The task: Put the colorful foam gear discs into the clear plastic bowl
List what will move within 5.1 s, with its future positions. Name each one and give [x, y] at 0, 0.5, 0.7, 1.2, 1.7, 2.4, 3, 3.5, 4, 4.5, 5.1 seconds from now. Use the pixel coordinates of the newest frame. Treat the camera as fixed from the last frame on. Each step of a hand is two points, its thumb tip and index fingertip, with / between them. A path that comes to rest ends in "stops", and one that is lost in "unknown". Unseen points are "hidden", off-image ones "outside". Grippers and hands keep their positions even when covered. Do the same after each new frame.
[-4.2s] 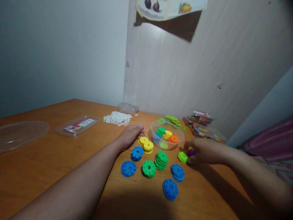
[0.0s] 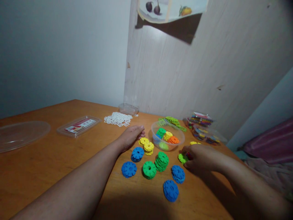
lime green gear disc: [183, 158] [178, 141] [177, 134] [164, 145] [164, 145] [164, 145] hidden hidden hidden hidden hidden
lime green gear disc: hidden [183, 159] [183, 159] [183, 159] [182, 158] [172, 151] [164, 145] [164, 145] [164, 145] hidden hidden
lime green gear disc: hidden hidden hidden hidden hidden [184, 159] [184, 159] [183, 159] [190, 152] [168, 136] [164, 145]

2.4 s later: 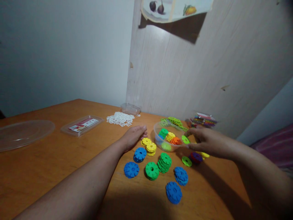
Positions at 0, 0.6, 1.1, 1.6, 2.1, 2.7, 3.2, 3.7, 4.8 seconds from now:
lime green gear disc: [175, 152] [167, 146] [167, 146] [167, 146] hidden hidden hidden hidden hidden
lime green gear disc: [187, 161] [187, 161] [186, 160] [193, 153] [171, 137] [167, 146] [167, 146] [167, 146] hidden
lime green gear disc: hidden hidden hidden [187, 162] [187, 162] [187, 162] [186, 161] [185, 161] [167, 145]

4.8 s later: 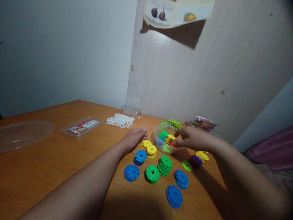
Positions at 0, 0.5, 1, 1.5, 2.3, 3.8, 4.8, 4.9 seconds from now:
lime green gear disc: [187, 166] [187, 166] [185, 165] [185, 166] [185, 167] [166, 140] [167, 148] [167, 148]
right hand: [175, 144]/[175, 139] [193, 167]/[191, 165] [195, 173]/[189, 166] unknown

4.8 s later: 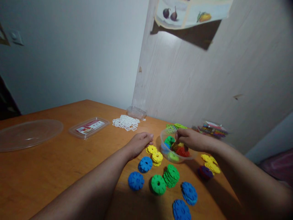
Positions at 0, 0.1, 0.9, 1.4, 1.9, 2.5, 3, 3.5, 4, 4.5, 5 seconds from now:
left hand: [154, 136]/[153, 140] [154, 136]/[153, 140] [156, 137]/[154, 140] [156, 137]/[154, 139] [153, 130]/[151, 130] [170, 130]/[173, 130] [170, 136]/[174, 136] unknown
right hand: [180, 142]/[178, 142] [185, 140]/[185, 140] [211, 156]/[218, 167] [210, 153]/[216, 164] [228, 148]/[224, 154] [220, 149]/[216, 151] [217, 150]/[213, 152] [216, 151]/[212, 153] stops

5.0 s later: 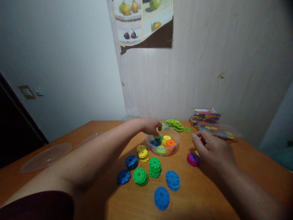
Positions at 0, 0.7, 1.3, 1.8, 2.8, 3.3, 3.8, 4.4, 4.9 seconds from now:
blue gear disc: [131, 160] [131, 161] [130, 152] [154, 143] [153, 143] [153, 143] [153, 143] hidden hidden
blue gear disc: hidden hidden [131, 161] [131, 161] [131, 161] [131, 160] [144, 135] [154, 142] [155, 142]
left hand: [158, 138]/[160, 132] [129, 172]/[137, 160] [128, 158]/[132, 151] [155, 141]/[158, 136] [131, 166]/[136, 154] [126, 169]/[133, 161] [142, 142]/[146, 136] [153, 141]/[154, 135] [152, 139]/[159, 141]

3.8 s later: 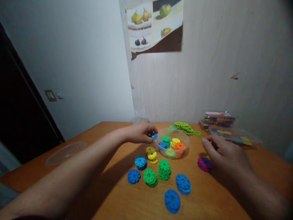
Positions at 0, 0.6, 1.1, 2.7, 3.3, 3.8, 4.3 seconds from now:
blue gear disc: [154, 136] [163, 144] [164, 144] [163, 145] [163, 145] hidden hidden
light blue gear disc: [141, 161] [141, 161] [141, 161] [142, 161] [165, 137] [164, 143] [162, 145]
left hand: [152, 143]/[156, 138] [163, 143]/[163, 137] [161, 141]/[168, 143] [139, 170]/[148, 161] [163, 142]/[165, 137] [164, 146]/[164, 139] [144, 159]/[147, 151]

